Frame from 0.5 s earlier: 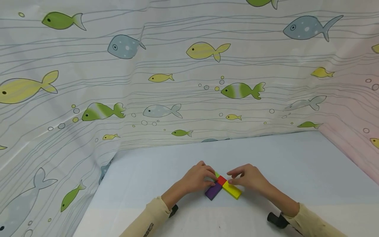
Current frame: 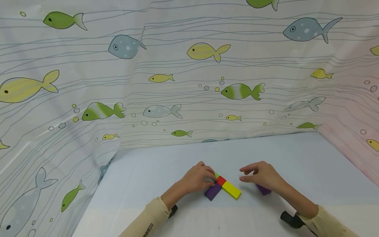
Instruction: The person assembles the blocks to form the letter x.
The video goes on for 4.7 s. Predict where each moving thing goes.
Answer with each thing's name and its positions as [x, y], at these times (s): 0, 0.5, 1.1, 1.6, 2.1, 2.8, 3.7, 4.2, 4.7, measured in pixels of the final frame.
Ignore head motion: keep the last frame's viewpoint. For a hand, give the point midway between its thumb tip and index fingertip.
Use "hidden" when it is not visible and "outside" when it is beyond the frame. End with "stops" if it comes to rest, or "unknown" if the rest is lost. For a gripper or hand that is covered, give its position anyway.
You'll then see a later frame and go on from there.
purple rectangular block: [263, 188] [263, 188] [263, 188] [262, 184] [262, 184] [260, 183] [245, 176] [240, 176] [235, 175]
right hand: [238, 177] [250, 178] [258, 181] [257, 183] [257, 183] [255, 182] [239, 177] [233, 177] [229, 176]

